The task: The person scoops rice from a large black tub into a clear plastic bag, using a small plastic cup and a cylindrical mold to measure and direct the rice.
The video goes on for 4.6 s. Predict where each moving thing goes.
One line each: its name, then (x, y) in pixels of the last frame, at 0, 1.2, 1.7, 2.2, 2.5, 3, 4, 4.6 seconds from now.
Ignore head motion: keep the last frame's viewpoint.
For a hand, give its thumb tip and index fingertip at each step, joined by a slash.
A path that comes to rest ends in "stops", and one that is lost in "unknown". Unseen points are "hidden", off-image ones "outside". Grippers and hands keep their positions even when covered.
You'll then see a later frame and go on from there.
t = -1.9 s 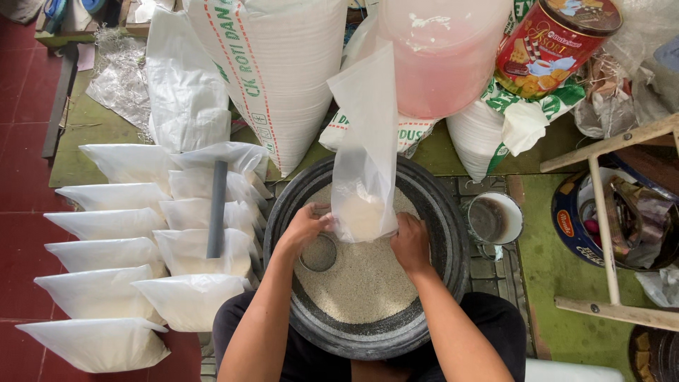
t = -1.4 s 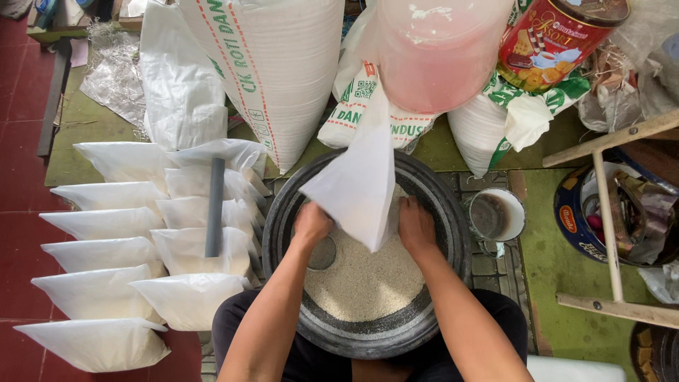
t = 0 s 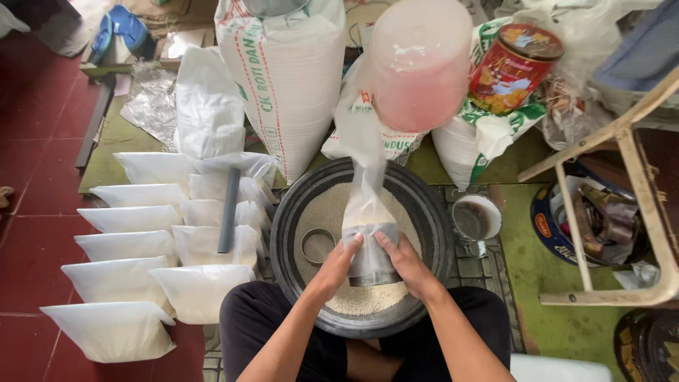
clear plastic bag: (367, 212) (370, 278) (365, 288) (362, 267) (362, 267) (362, 267) (360, 248) (341, 212)
large metal measuring cylinder: (371, 255) (377, 236) (360, 229) (452, 191) (462, 215) (414, 240) (406, 239) (406, 239)
left hand: (373, 231)/(369, 233) (382, 283)/(353, 213) (373, 266)/(344, 193) (335, 226)/(312, 166) (295, 235)/(289, 214) (359, 241)/(352, 190) (305, 166)/(310, 163) (253, 172)/(260, 167)
right hand: (359, 226)/(364, 221) (402, 226)/(399, 230) (362, 271)/(400, 206) (410, 232)/(482, 180) (442, 209)/(470, 198) (394, 246)/(437, 222) (409, 283)/(409, 283) (398, 171)/(399, 182)

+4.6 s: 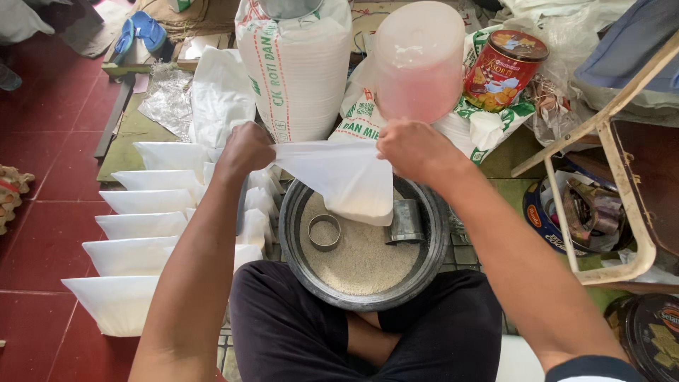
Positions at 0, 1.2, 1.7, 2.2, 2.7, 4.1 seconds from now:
clear plastic bag: (347, 180) (376, 187) (375, 183) (364, 172) (365, 170) (364, 204)
left hand: (266, 152)/(273, 150) (325, 153)/(320, 155) (336, 188)/(330, 186) (317, 177)/(323, 180) (323, 193)/(320, 204) (305, 180)/(301, 185)
right hand: (398, 149)/(399, 159) (441, 180)/(448, 181) (436, 169)/(442, 170) (399, 205)/(400, 197) (387, 196)/(388, 198) (399, 169)/(409, 176)

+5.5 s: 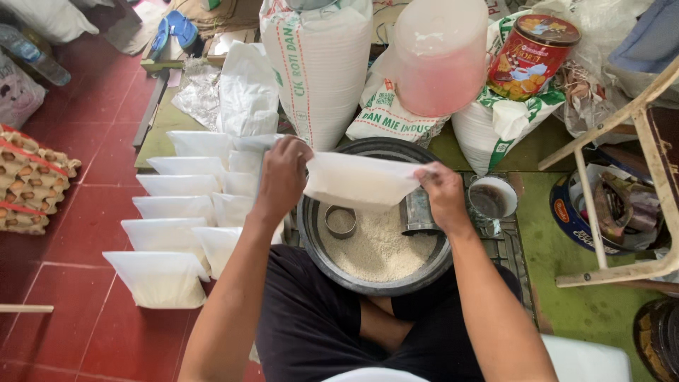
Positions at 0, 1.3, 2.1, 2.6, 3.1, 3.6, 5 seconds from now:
clear plastic bag: (361, 181) (289, 203) (214, 318) (229, 286) (233, 278) (225, 281) (225, 281)
large metal measuring cylinder: (420, 213) (420, 213) (420, 213) (420, 213) (420, 213) (411, 203) (416, 217)
left hand: (304, 153)/(308, 157) (225, 183)/(228, 185) (151, 315)/(161, 314) (195, 257)/(200, 258) (192, 251)/(196, 252) (225, 306)/(192, 312) (354, 236)/(343, 197)
right hand: (409, 170)/(408, 177) (332, 172)/(328, 167) (248, 320)/(248, 326) (264, 260)/(268, 263) (270, 248)/(274, 249) (357, 213)/(361, 205) (426, 238)/(418, 189)

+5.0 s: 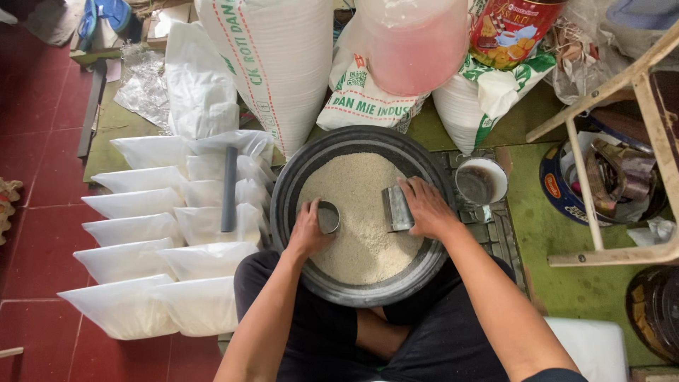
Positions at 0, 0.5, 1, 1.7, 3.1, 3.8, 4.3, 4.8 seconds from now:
large metal measuring cylinder: (400, 208) (397, 200) (394, 182) (385, 198) (362, 223) (388, 243) stops
small metal measuring cup: (326, 218) (348, 236) (343, 251) (338, 241) (312, 220) (318, 219) stops
left hand: (335, 239)/(318, 196) (338, 217)/(342, 232) (336, 227)/(345, 236) (342, 230)/(338, 218) (323, 240)/(309, 199) (322, 239)/(316, 202) stops
right hand: (412, 232)/(400, 181) (410, 229)/(388, 196) (397, 213)/(386, 188) (399, 200)/(412, 200) (379, 217)/(384, 217) (362, 185)/(366, 172) (343, 184)/(340, 176) (368, 183)/(372, 173)

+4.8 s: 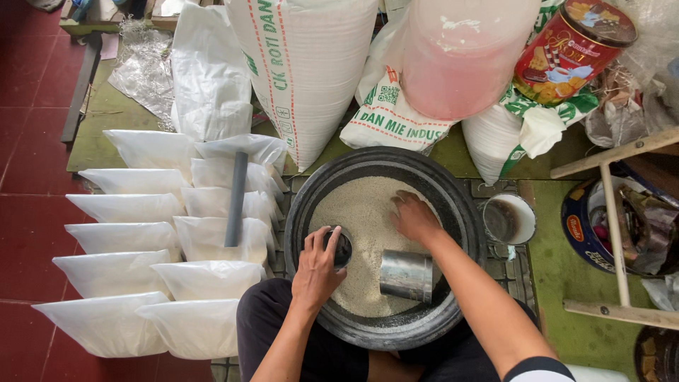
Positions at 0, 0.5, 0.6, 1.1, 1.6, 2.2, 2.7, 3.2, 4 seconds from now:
large metal measuring cylinder: (406, 276) (406, 276) (406, 276) (401, 276) (406, 244) (403, 229) (396, 212) (376, 197) (382, 200)
right hand: (390, 212)/(393, 200) (347, 223)/(343, 225) (355, 233)/(357, 239) (413, 313)/(408, 247) (421, 242)/(426, 228) (430, 223)/(401, 218) (412, 208)/(432, 207) (360, 215)/(372, 179) (441, 189)/(462, 167)

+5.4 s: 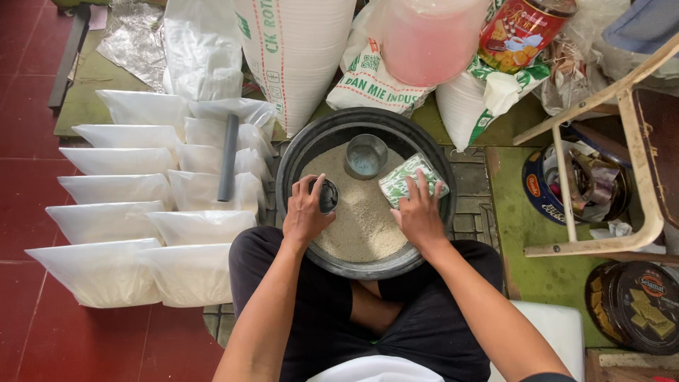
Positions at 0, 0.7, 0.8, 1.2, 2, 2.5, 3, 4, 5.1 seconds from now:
small metal measuring cup: (325, 196) (326, 202) (328, 204) (327, 196) (329, 211) (333, 226) (328, 214) (328, 211) (337, 208)
green and white patterned mug: (412, 181) (400, 186) (397, 189) (383, 216) (385, 213) (376, 221) (375, 219) (381, 231) (399, 190)
left hand: (329, 215)/(323, 178) (330, 222)/(325, 185) (332, 223)/(328, 188) (331, 212)/(320, 177) (329, 233)/(326, 196) (333, 250)/(328, 216) (329, 236)/(321, 198) (328, 232)/(327, 191) (338, 228)/(339, 184)
right hand: (393, 211)/(403, 203) (377, 217)/(388, 172) (380, 223)/(390, 175) (377, 245)/(386, 198) (375, 241)/(386, 201) (378, 250)/(383, 210) (369, 247)/(387, 240) (387, 226)/(418, 231) (408, 214)/(428, 215)

